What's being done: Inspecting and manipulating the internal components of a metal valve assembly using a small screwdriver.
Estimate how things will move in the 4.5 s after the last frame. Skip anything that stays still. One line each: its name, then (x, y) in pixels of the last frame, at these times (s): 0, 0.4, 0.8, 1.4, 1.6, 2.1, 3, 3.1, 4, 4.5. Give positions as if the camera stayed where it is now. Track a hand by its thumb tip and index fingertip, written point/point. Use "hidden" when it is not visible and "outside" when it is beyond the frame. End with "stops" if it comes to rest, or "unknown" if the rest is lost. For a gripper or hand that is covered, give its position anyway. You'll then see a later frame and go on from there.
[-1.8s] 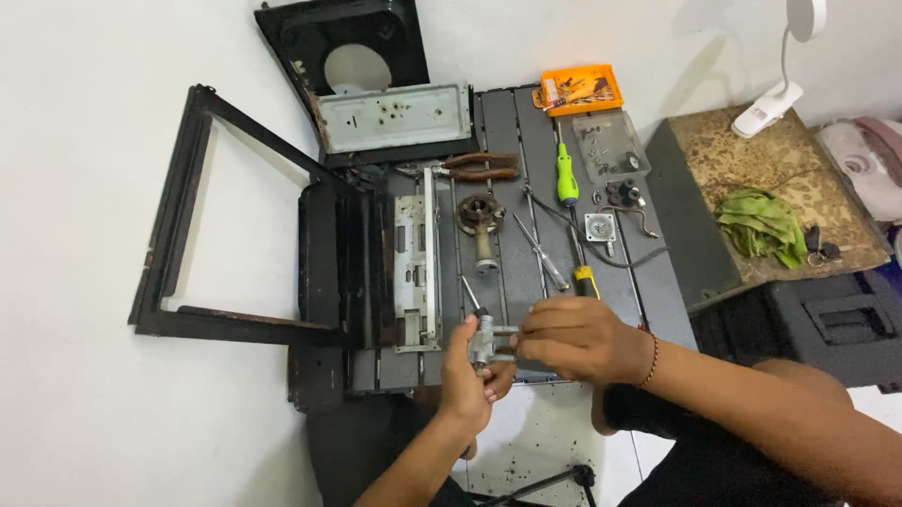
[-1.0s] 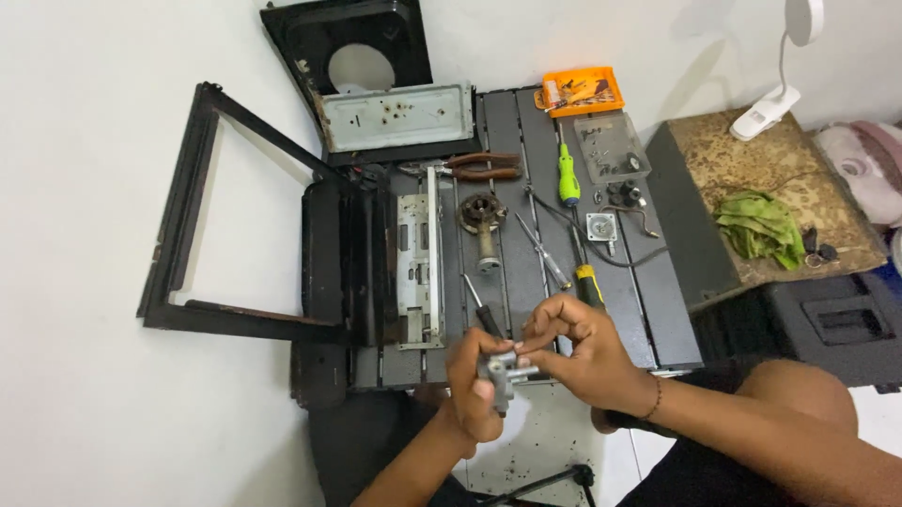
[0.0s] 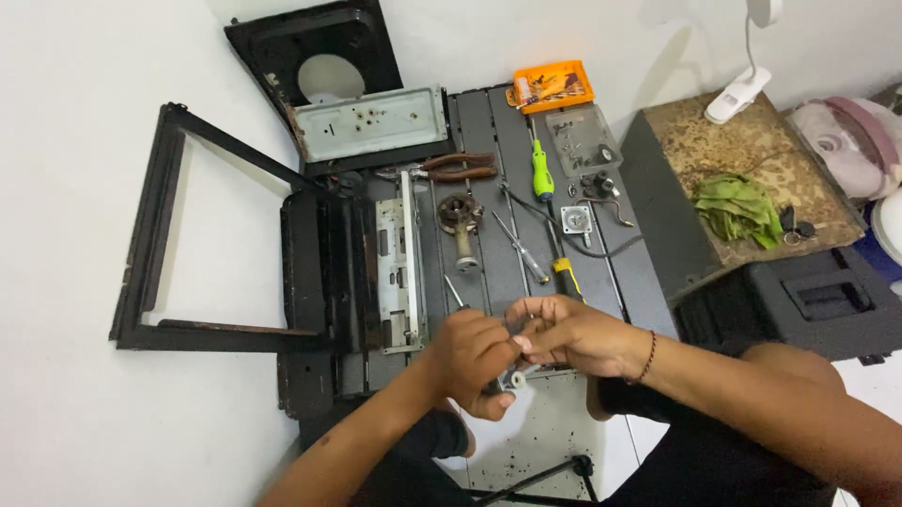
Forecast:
gray metal valve assembly: (513, 375) (516, 341) (487, 330) (478, 349) (476, 341) (477, 367) (491, 364) (490, 361) (494, 325) (492, 333)
left hand: (514, 395)/(499, 361) (544, 371)/(514, 316) (500, 347)/(505, 323) (489, 348)/(488, 360) (486, 352)/(486, 342) (495, 375)/(481, 353) (509, 371)/(501, 336) (503, 377)/(500, 342) (481, 319)/(497, 305) (496, 329)/(499, 320)
right hand: (518, 348)/(509, 324) (527, 318)/(525, 293) (520, 334)/(525, 310) (498, 364)/(491, 359) (511, 344)/(505, 339) (491, 357)/(504, 322) (497, 346)/(501, 328) (502, 346)/(501, 321) (516, 325)/(517, 306) (513, 332)/(509, 310)

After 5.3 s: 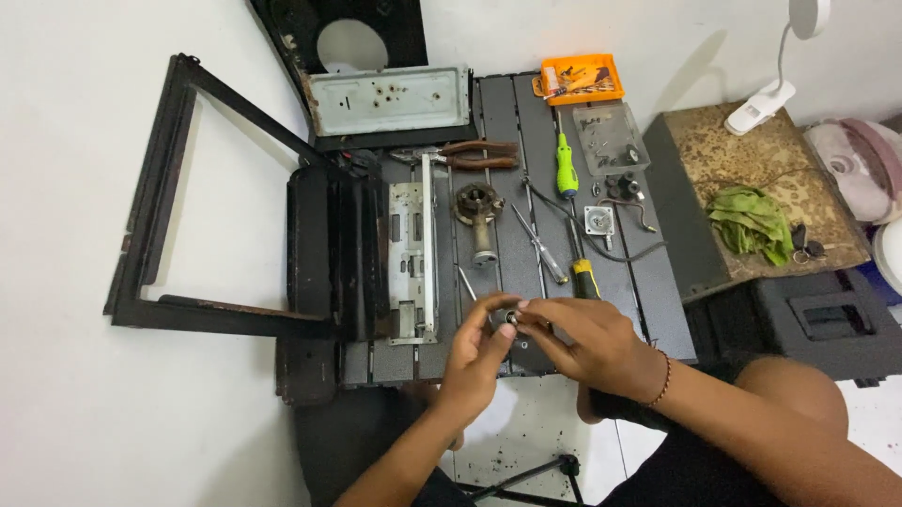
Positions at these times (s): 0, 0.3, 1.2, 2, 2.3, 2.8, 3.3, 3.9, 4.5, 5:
gray metal valve assembly: (505, 323) (513, 326) (517, 329) stops

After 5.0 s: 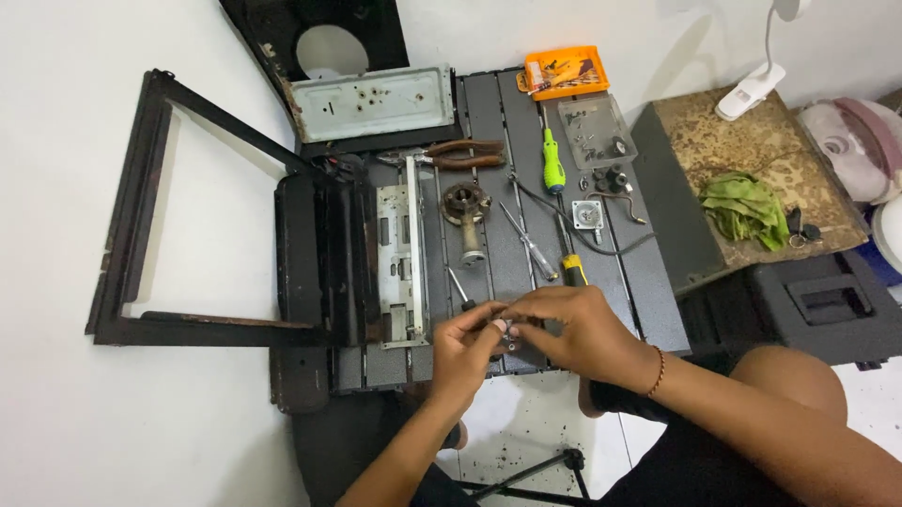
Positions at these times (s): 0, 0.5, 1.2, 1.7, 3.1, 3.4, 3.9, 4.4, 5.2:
left hand: (506, 321)/(507, 302) (504, 324)/(506, 301) (507, 328)/(507, 308) (515, 331)/(518, 313) (508, 337)/(512, 313) (504, 337)/(511, 319) (507, 340)/(514, 326) (510, 336)/(514, 319) (509, 336)/(514, 316)

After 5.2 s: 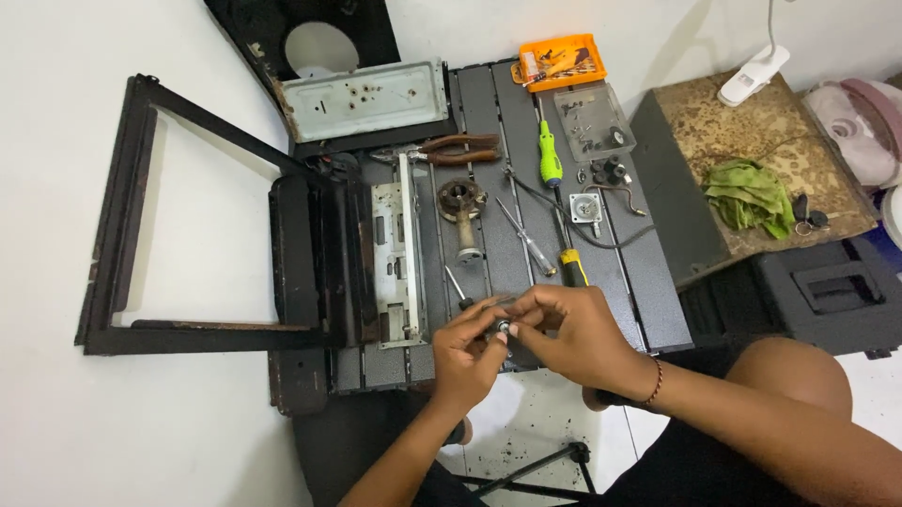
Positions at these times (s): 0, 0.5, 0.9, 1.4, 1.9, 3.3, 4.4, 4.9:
small clear-handled screwdriver: (526, 237) (526, 237) (526, 237) (526, 237) (526, 237) (517, 230) (507, 313) (514, 306)
right hand: (514, 326)/(506, 316) (518, 328)/(506, 324) (517, 332)/(506, 326) (515, 323)/(506, 327) (553, 270)/(544, 250) (522, 242)/(535, 242) (509, 325)/(484, 309) (508, 321)/(511, 324)

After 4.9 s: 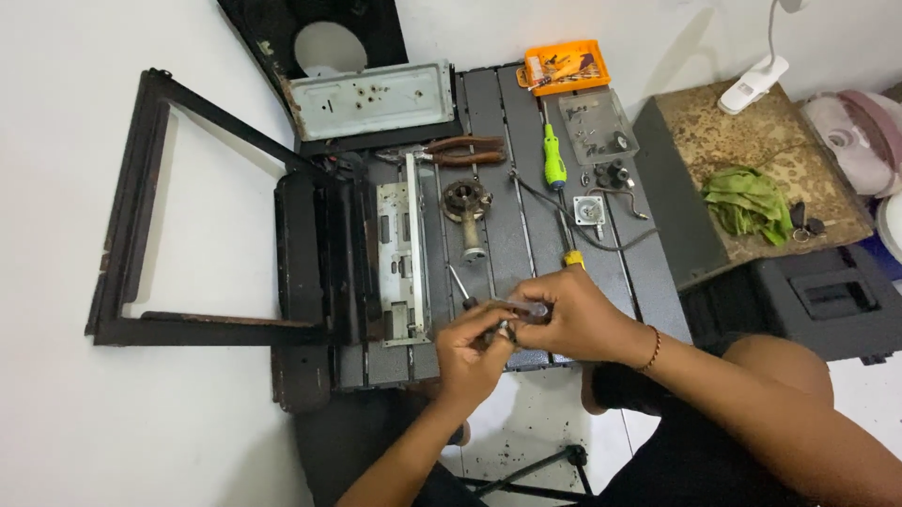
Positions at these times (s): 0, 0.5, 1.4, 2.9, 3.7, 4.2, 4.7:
gray metal valve assembly: (505, 331) (502, 326) (513, 328) (503, 324) (520, 344) (519, 348) (491, 349)
small clear-handled screwdriver: (519, 307) (541, 295) (520, 251) stops
left hand: (507, 332)/(517, 321) (499, 328)/(509, 314) (504, 332)/(515, 318) (517, 333)/(528, 312) (533, 356)/(539, 312) (529, 372)/(529, 335) (502, 363)/(511, 345)
right hand: (513, 322)/(516, 324) (536, 311)/(523, 291) (531, 260)/(526, 259) (515, 326)/(527, 327) (533, 329)/(518, 318) (532, 334)/(520, 323) (524, 342)/(517, 335)

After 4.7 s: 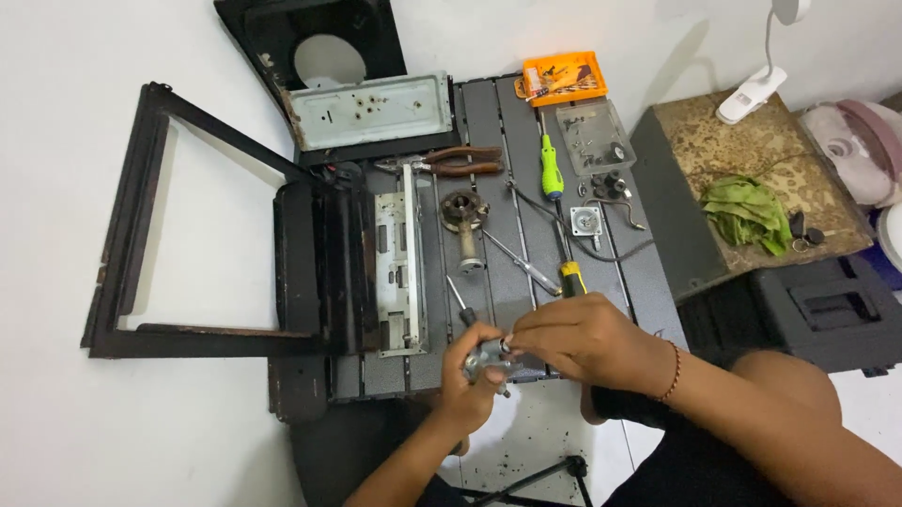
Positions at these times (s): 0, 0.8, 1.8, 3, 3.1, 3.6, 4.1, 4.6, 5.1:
gray metal valve assembly: (488, 361) (486, 367) (508, 342) (475, 334) (469, 331) (467, 325) (470, 326) (472, 334) (475, 335)
left hand: (499, 375)/(509, 356) (486, 366)/(500, 368) (534, 346)/(507, 328) (477, 289)/(494, 331) (463, 281)/(492, 330) (460, 278)/(484, 324) (464, 279)/(491, 324) (471, 284)/(489, 331) (479, 291)/(487, 336)
right hand: (520, 354)/(514, 346) (507, 351)/(517, 359) (518, 326)/(522, 324) (511, 339)/(496, 331) (508, 325)/(496, 322) (503, 314)/(490, 318) (511, 313)/(494, 320) (505, 326)/(498, 333) (505, 328)/(504, 335)

